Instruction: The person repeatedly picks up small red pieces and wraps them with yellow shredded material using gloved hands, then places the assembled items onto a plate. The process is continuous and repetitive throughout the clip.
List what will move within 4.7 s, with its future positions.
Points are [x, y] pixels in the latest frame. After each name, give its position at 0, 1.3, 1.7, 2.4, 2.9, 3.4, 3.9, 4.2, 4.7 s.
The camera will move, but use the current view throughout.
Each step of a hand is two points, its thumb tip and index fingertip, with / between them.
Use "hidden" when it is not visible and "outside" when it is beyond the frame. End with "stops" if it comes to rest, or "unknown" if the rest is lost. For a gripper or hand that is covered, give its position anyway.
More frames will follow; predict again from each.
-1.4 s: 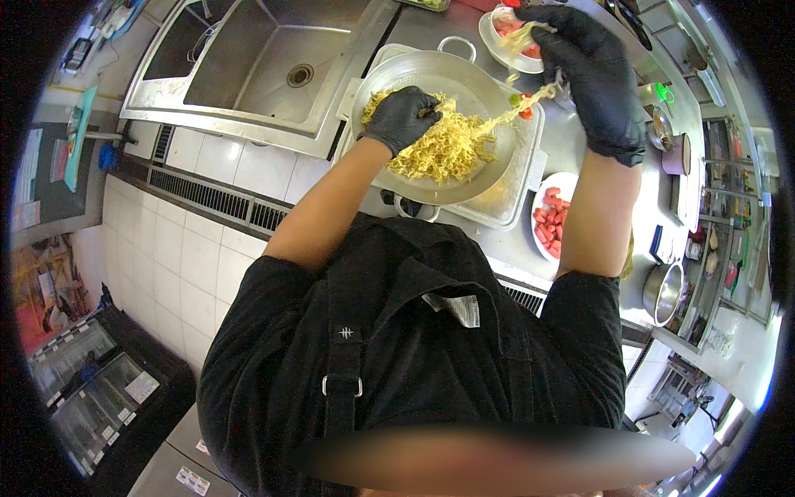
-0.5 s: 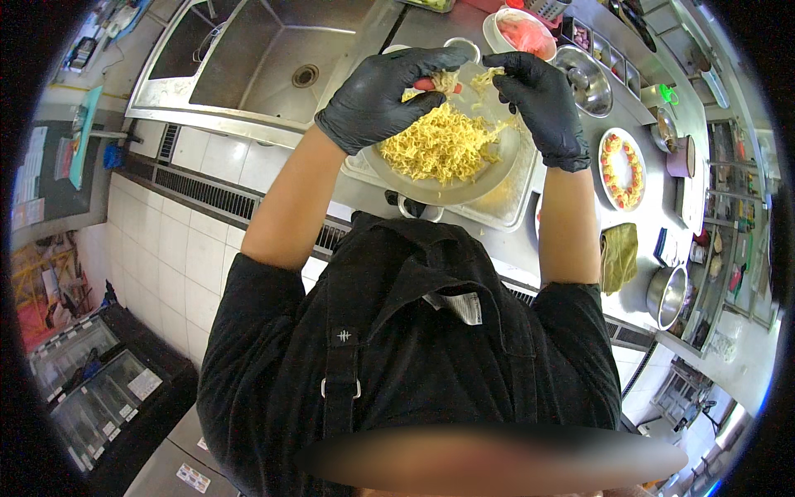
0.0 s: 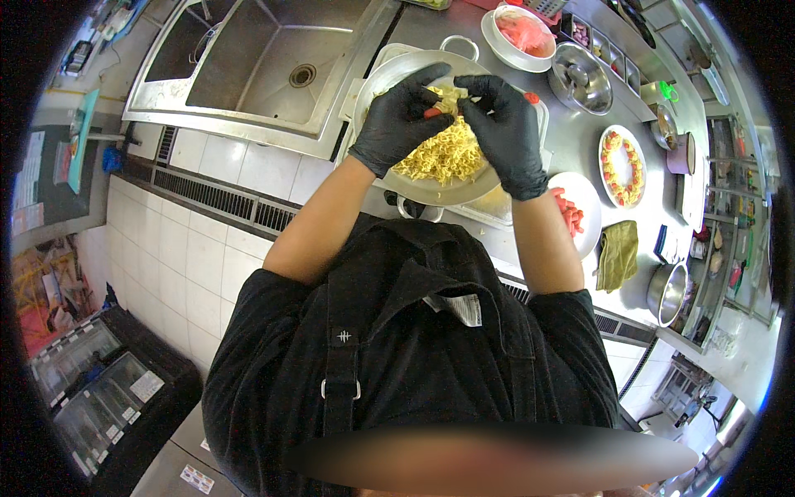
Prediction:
red sausage piece: [437, 111] [446, 124] [450, 129] [427, 125] [430, 133] [431, 118] [431, 117] [421, 125] [429, 119]
small bunch of yellow noodles: [448, 99] [440, 120] [444, 131] [442, 119] [448, 130] [439, 121] [435, 118] [434, 126] [439, 117]
left hand: [453, 123]/[448, 78] [428, 114]/[434, 99] [434, 138]/[441, 121] [439, 131]/[433, 111] [436, 143]/[434, 115] [434, 127]/[432, 105] [432, 131]/[426, 110] [432, 134]/[428, 112] [431, 130]/[427, 117]
right hand: [464, 102]/[461, 85] [461, 145]/[461, 139] [464, 130]/[462, 130] [447, 134]/[449, 115] [461, 121]/[456, 117] [449, 139]/[446, 133] [449, 144]/[448, 128] [457, 146]/[454, 131] [462, 135]/[456, 124]

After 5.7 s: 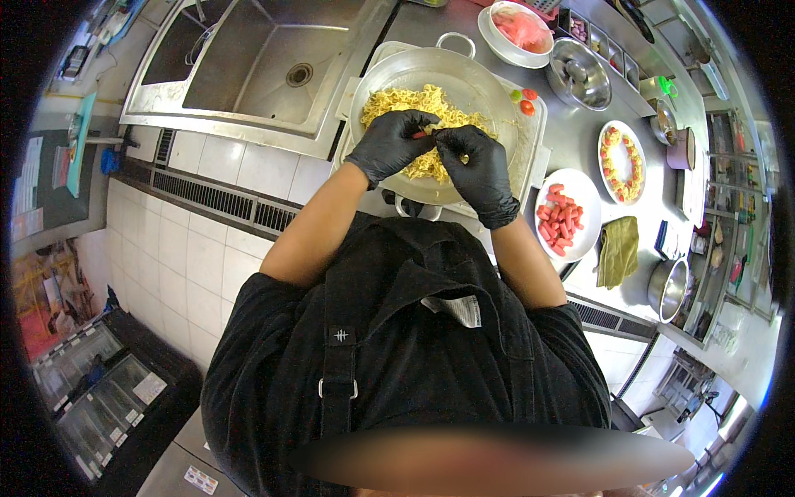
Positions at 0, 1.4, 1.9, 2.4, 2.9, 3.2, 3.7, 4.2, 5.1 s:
red sausage piece: [424, 133] [432, 123] [434, 130] [432, 125] [439, 112] [438, 120] [435, 150] [443, 135] [435, 109]
small bunch of yellow noodles: [434, 129] [441, 114] [444, 125] [442, 119] [437, 112] [438, 115] [436, 141] [443, 129] [436, 105]
left hand: [437, 142]/[437, 125] [444, 134]/[440, 109] [448, 141]/[425, 79] [445, 138]/[438, 93] [435, 122]/[435, 109] [434, 121]/[437, 108] [436, 152]/[438, 134] [433, 143]/[441, 119] [432, 120]/[429, 97]
right hand: [444, 147]/[441, 136] [451, 117]/[449, 98] [459, 117]/[458, 97] [453, 116]/[452, 110] [451, 116]/[452, 99] [446, 131]/[451, 108] [446, 147]/[440, 128] [459, 127]/[452, 114] [429, 141]/[423, 136]

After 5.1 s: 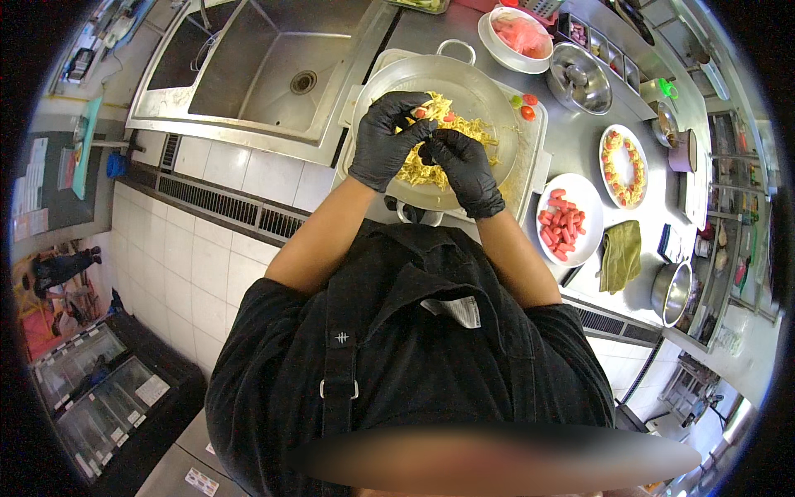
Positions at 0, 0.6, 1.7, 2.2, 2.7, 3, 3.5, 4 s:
red sausage piece: [434, 116] [430, 126] [436, 124] [448, 127] [453, 119] [444, 112] [427, 91] [437, 149]
small bunch of yellow noodles: [435, 112] [432, 121] [438, 123] [445, 126] [452, 117] [443, 107] [420, 92] [439, 145]
left hand: [431, 127]/[428, 104] [428, 135]/[420, 120] [444, 139]/[428, 91] [434, 131]/[438, 109] [430, 123]/[433, 90] [440, 127]/[443, 98] [413, 104]/[421, 89] [430, 154]/[436, 138]
right hand: [429, 147]/[423, 143] [461, 131]/[457, 119] [448, 117]/[455, 106] [454, 140]/[449, 114] [455, 132]/[456, 100] [451, 126]/[462, 84] [429, 151]/[423, 141] [454, 129]/[448, 122]

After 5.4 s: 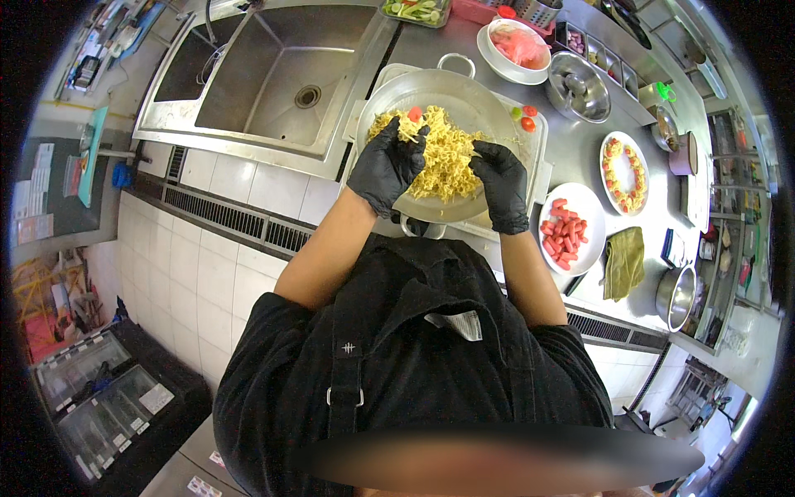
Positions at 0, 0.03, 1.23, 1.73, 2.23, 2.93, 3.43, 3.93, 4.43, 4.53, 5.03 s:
red sausage piece: [411, 124] [412, 124] hidden [431, 129] [438, 138] [437, 159] [437, 156] [480, 171] [515, 185] [540, 181] [629, 148]
small bunch of yellow noodles: [409, 128] [409, 128] hidden [427, 131] [433, 148] [434, 155] [437, 156] [480, 170] [514, 184] [540, 178] [630, 147]
left hand: [392, 122]/[415, 123] [393, 123]/[415, 124] [430, 147]/[438, 126] [418, 127]/[428, 117] [430, 137]/[438, 129] [440, 168]/[443, 147] [445, 167]/[442, 135] [428, 178]/[432, 152] [440, 159]/[447, 154] [441, 164]/[446, 159] [417, 192]/[419, 180]
right hand: [472, 161]/[474, 148] [472, 160]/[474, 147] [447, 144]/[446, 127] [441, 159]/[441, 143] [447, 159]/[444, 147] [456, 153]/[452, 145] [452, 164]/[449, 145] [433, 197]/[427, 161] [521, 183]/[509, 173] [548, 179]/[536, 169] [629, 143]/[631, 142]

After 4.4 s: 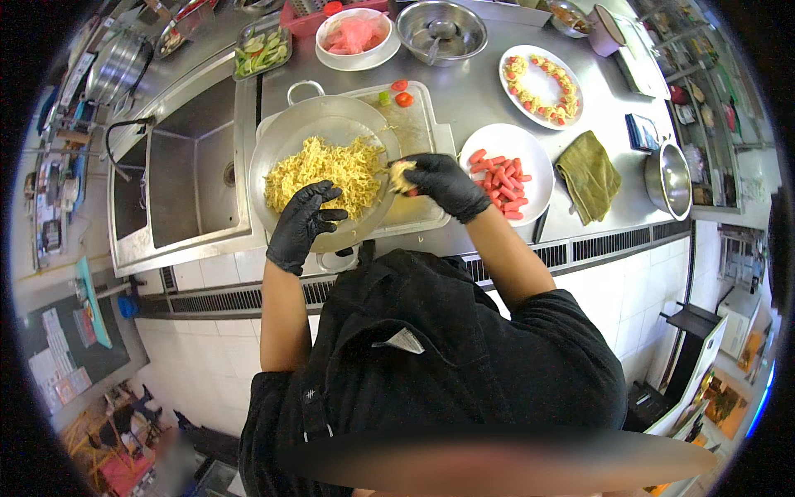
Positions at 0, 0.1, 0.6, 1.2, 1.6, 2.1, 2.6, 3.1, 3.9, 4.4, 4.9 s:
red sausage piece: [402, 178] [431, 156] [538, 59] [512, 61] stops
small bunch of yellow noodles: [401, 176] [430, 154] [538, 58] [512, 61] stops
red sausage piece: [477, 155] [477, 155] [477, 155] [477, 155] [475, 161] [319, 238] [258, 268] [261, 254] [274, 264] stops
pile of yellow noodles: [324, 175] [324, 175] [324, 175] [324, 175] [324, 175] [324, 175] [332, 182] [326, 176] [325, 174] [328, 155] [335, 148]
left hand: [316, 198]/[327, 186] [321, 201]/[331, 189] [317, 235]/[319, 221] [322, 227]/[325, 218] [351, 223]/[352, 213] [330, 234]/[338, 221] [277, 267]/[284, 256] [276, 252]/[282, 238] [288, 262]/[291, 250] stops
right hand: [405, 173]/[395, 168] [436, 150]/[423, 146] [533, 54]/[537, 52] [508, 97]/[505, 95] [474, 164]/[479, 156] [348, 226]/[342, 214] [346, 165]/[331, 146] [336, 135]/[327, 100] [329, 166]/[313, 156] [327, 127]/[321, 122] [330, 163]/[330, 146]

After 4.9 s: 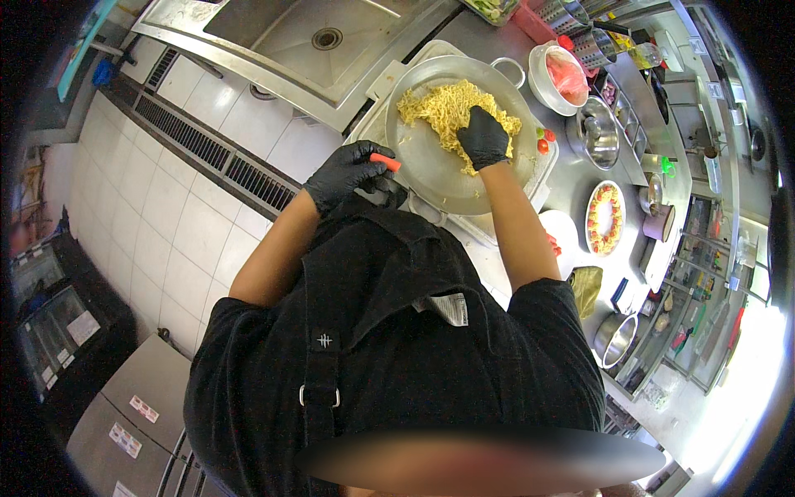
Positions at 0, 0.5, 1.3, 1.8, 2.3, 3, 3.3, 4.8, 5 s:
red sausage piece: [385, 162] [380, 169] [380, 165] [388, 158] [393, 149] [398, 146] [397, 146] [448, 131] [455, 123]
pile of yellow noodles: [461, 118] [458, 117] [480, 123] [464, 119] stops
small bunch of yellow noodles: hidden hidden [537, 106] [644, 58] [468, 179] [453, 165] [455, 160] [463, 145] [463, 142]
left hand: [382, 170]/[389, 161] [380, 177]/[389, 169] [377, 174]/[386, 163] [389, 161]/[395, 156] [392, 155]/[396, 146] [397, 153]/[399, 145] [396, 152]/[396, 145] [448, 142]/[459, 120] [448, 134]/[452, 117]
right hand: [461, 129]/[472, 118] [452, 113]/[465, 104] [547, 97]/[545, 86] [662, 57]/[662, 33] [473, 179]/[473, 163] [449, 172]/[461, 165] [444, 161]/[454, 161] [464, 150]/[466, 136] [465, 155]/[471, 136]

